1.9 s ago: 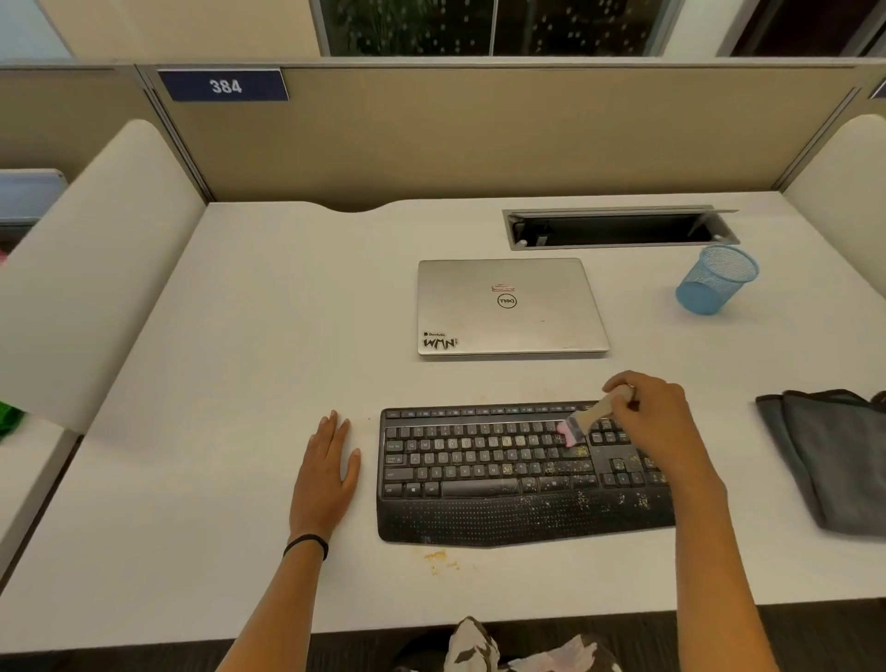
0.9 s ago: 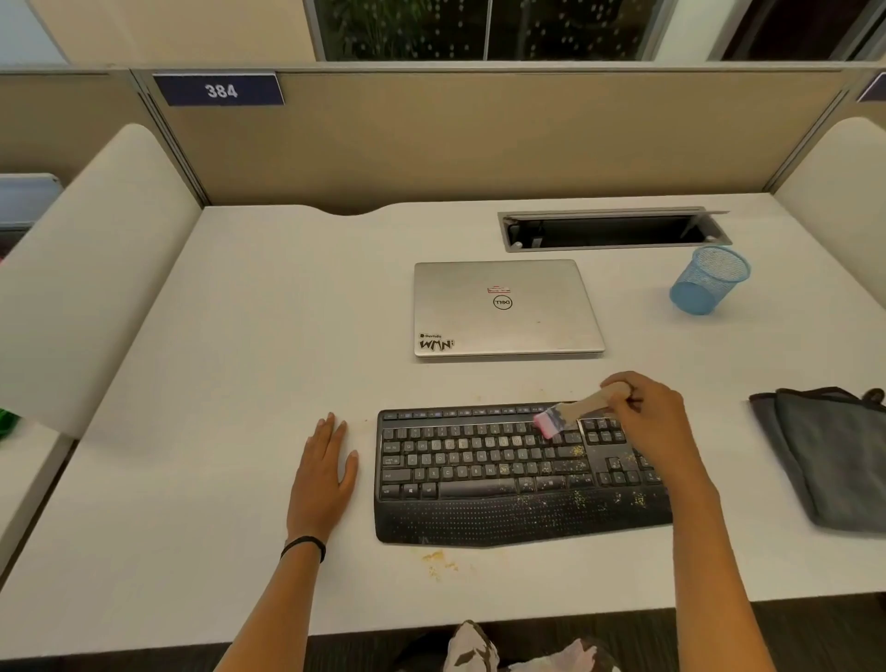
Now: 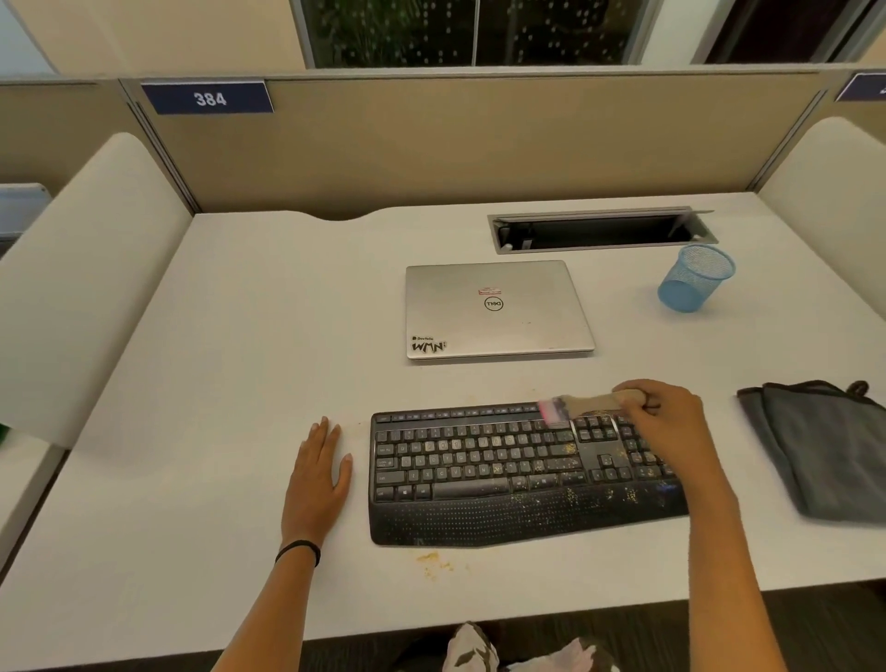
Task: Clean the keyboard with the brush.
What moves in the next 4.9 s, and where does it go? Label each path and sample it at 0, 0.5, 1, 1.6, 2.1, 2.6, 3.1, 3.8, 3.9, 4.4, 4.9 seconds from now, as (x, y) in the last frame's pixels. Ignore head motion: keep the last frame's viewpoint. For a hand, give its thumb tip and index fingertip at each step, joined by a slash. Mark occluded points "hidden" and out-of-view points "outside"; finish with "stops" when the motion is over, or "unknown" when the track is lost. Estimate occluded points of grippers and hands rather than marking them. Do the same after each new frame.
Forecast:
small wooden brush with pink bristles: (587, 405) (593, 394) (596, 431) (601, 489) (603, 496) (617, 506) (614, 516) (602, 527) (603, 532) (601, 535) (609, 524)
left hand: (348, 459)/(334, 424) (348, 457)/(333, 424) (348, 459)/(333, 426) (347, 464)/(332, 428) (351, 489)/(332, 453) (351, 496)/(334, 460) stops
right hand: (625, 398)/(610, 392) (624, 401)/(611, 388) (628, 440)/(608, 424) (632, 490)/(606, 476) (630, 500)/(604, 480) (640, 506)/(618, 486) (626, 522)/(604, 498) (619, 527)/(600, 505) (618, 528)/(599, 509) (631, 528)/(610, 515) (629, 523)/(609, 515)

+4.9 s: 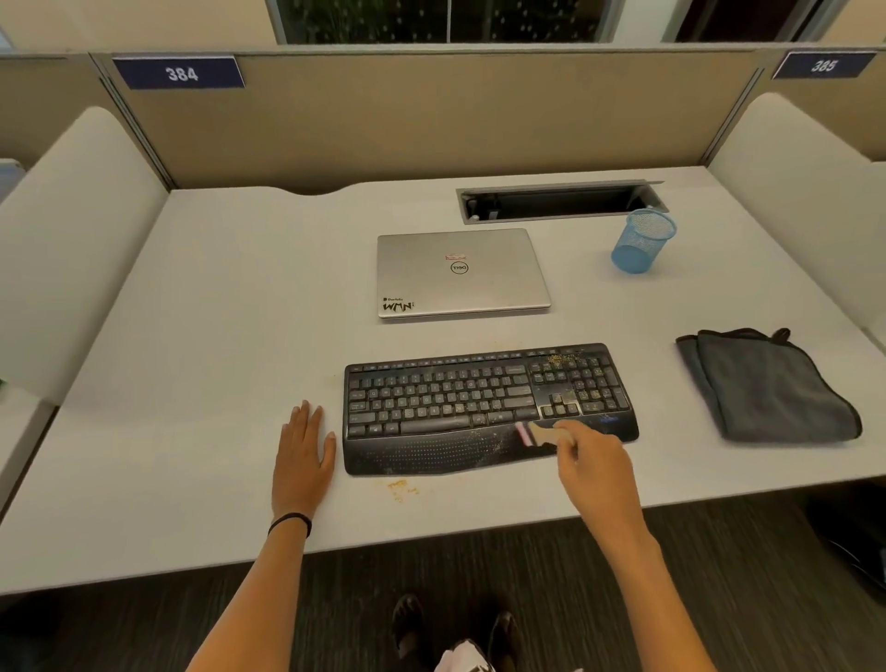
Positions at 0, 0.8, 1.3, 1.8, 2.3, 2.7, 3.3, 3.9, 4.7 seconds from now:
small wooden brush with pink bristles: (547, 435) (503, 462) (506, 456) (517, 441) (534, 429) (492, 453) (510, 441) (467, 468) (464, 448)
right hand: (563, 432)/(548, 429) (508, 455)/(498, 456) (514, 477)/(490, 444) (520, 490)/(507, 451) (539, 439)/(531, 420) (500, 502)/(488, 470) (511, 487)/(503, 449) (483, 490)/(461, 461) (469, 499)/(453, 471)

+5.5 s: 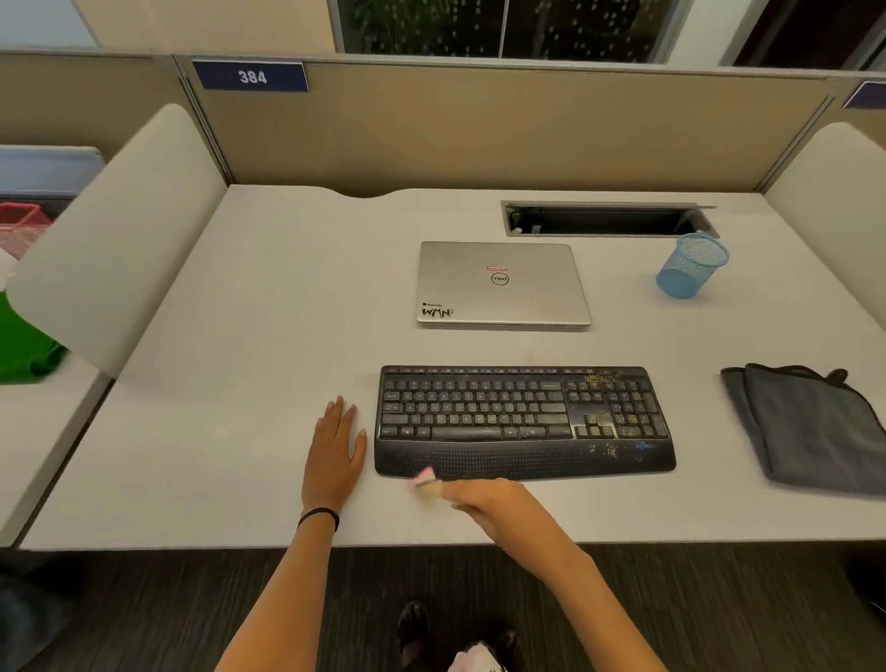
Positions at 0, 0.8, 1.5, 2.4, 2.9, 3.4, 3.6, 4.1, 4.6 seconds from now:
small wooden brush with pink bristles: (436, 488) (499, 432) (475, 460) (452, 443) (452, 438) (445, 434) (442, 450) (461, 447) (550, 436)
right hand: (455, 502)/(432, 485) (514, 461)/(497, 432) (491, 464)/(462, 442) (459, 438)/(448, 430) (464, 440)/(453, 420) (470, 451)/(448, 427) (474, 461)/(444, 445) (510, 472)/(470, 440) (587, 481)/(567, 445)

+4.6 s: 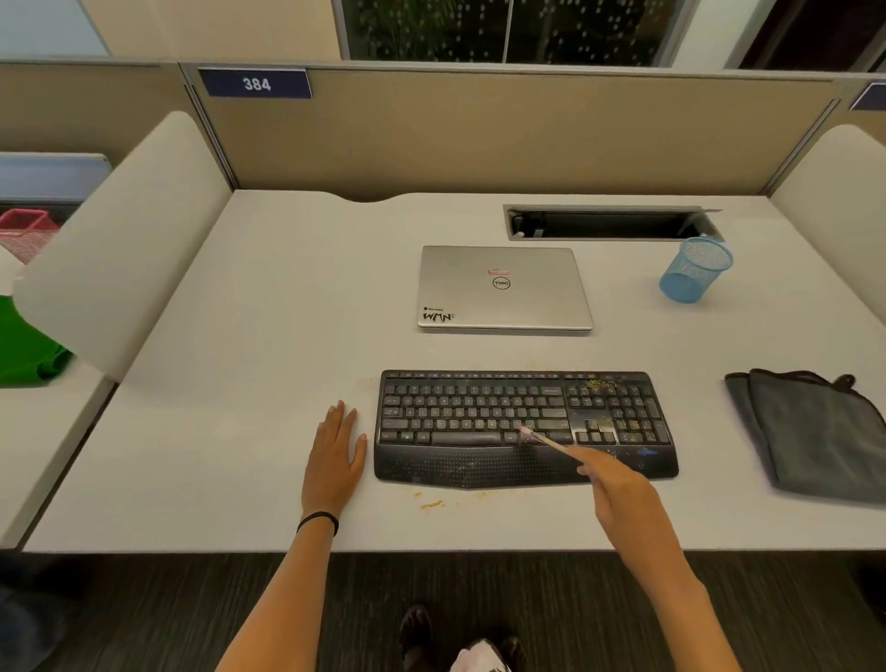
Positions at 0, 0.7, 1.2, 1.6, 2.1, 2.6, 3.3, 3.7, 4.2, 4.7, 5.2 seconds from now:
small wooden brush with pink bristles: (550, 442) (491, 444) (524, 458) (503, 436) (506, 424) (508, 420) (499, 424) (487, 442) (506, 419) (530, 406) (536, 420)
right hand: (586, 488)/(567, 452) (533, 477)/(506, 445) (539, 456)/(520, 440) (525, 445)/(491, 431) (521, 426)/(508, 406) (524, 434)/(514, 405) (514, 434)/(505, 408) (520, 447)/(500, 424) (536, 435)/(514, 409) (550, 424)/(530, 402) (556, 428)/(537, 411)

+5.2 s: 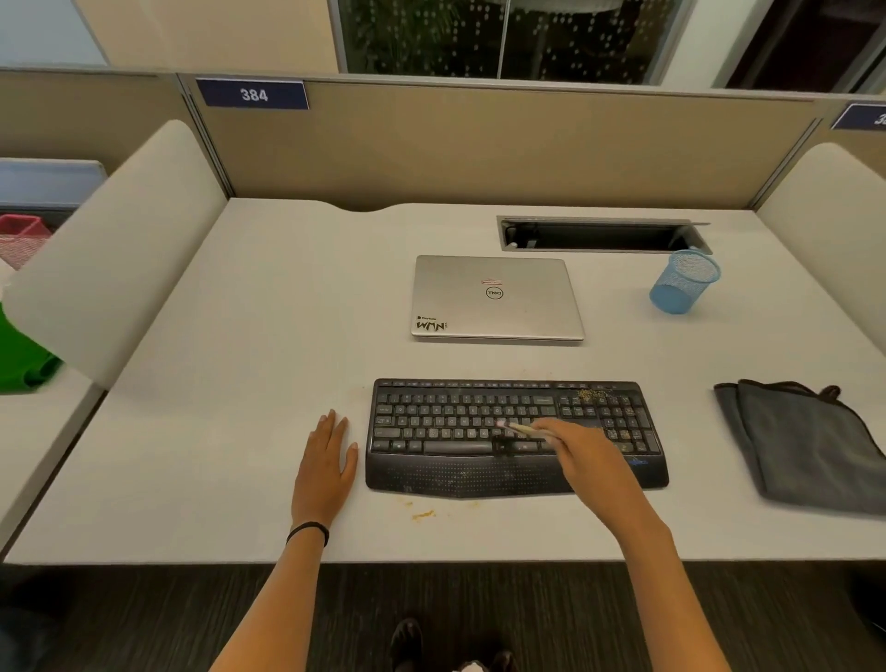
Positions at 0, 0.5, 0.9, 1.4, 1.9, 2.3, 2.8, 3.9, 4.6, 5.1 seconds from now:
small wooden brush with pink bristles: (527, 430) (522, 436) (528, 434) (536, 420) (534, 427) (526, 445) (531, 433) (553, 449) (553, 433) (564, 442)
right hand: (547, 437)/(529, 421) (541, 449)/(519, 429) (545, 442)/(529, 424) (554, 437)/(538, 411) (550, 439)/(528, 412) (542, 447)/(526, 430) (543, 434)/(533, 415) (574, 465)/(559, 434) (576, 458)/(557, 426) (587, 463)/(565, 437)

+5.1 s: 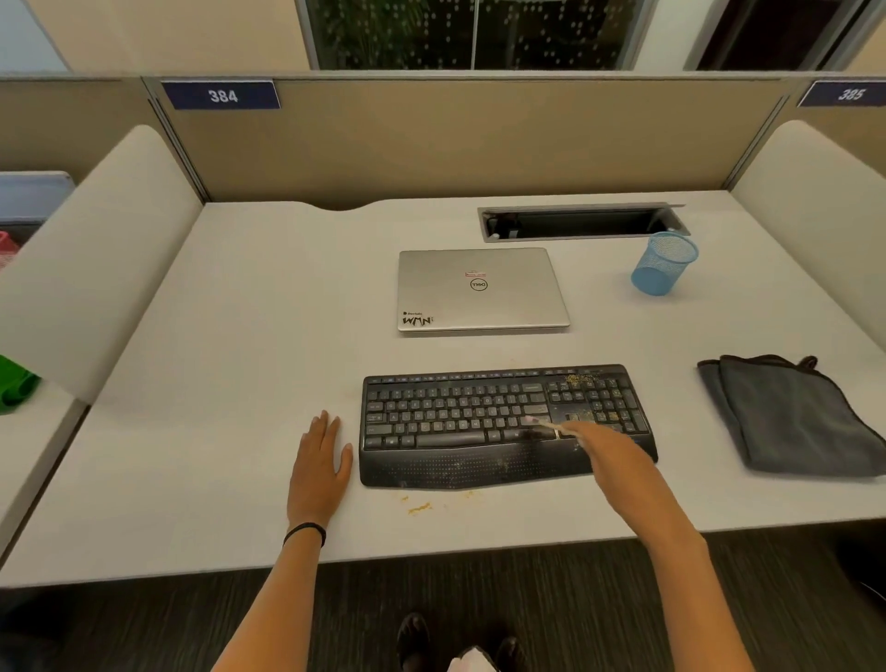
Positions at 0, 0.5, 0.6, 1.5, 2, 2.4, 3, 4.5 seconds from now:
small wooden brush with pink bristles: (554, 427) (538, 427) (546, 424) (556, 426) (553, 435) (553, 442) (550, 455) (505, 485)
left hand: (347, 448)/(332, 417) (348, 448)/(333, 417) (348, 448)/(333, 417) (348, 448)/(333, 417) (346, 448)/(332, 417) (347, 448)/(332, 418) (346, 448)/(331, 416) (356, 467)/(336, 432)
right hand: (576, 445)/(554, 422) (553, 449)/(540, 415) (561, 440)/(554, 424) (583, 434)/(563, 412) (570, 440)/(559, 418) (576, 448)/(557, 425) (572, 471)/(559, 449) (525, 492)/(503, 471)

